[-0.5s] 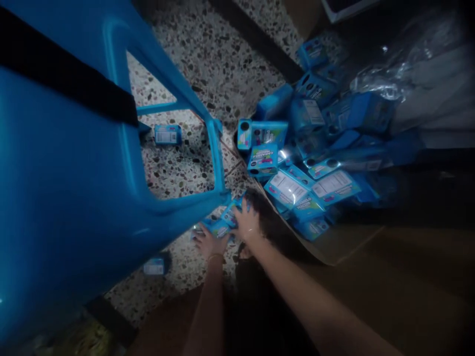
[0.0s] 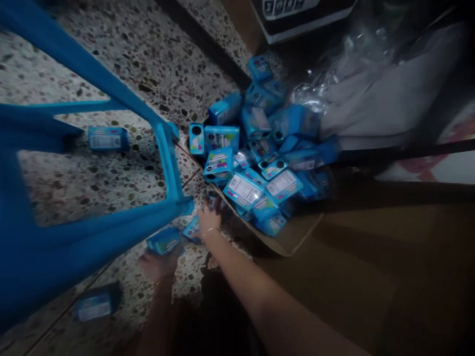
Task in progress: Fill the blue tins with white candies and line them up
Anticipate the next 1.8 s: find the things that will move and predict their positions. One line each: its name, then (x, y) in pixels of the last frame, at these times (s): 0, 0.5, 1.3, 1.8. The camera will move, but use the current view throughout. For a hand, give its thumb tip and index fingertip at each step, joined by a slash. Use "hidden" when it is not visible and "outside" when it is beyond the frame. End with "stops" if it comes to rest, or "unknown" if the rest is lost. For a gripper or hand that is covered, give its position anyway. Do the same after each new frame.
small blue box: (212, 204) (217, 269) hidden hidden
small blue box: (193, 229) (196, 233) (200, 238) (282, 230)
small blue box: (96, 305) (96, 305) (185, 273) (263, 245)
right hand: (194, 233)/(199, 210) (229, 261)/(226, 260) (200, 256)/(191, 229) (306, 278)/(290, 222)

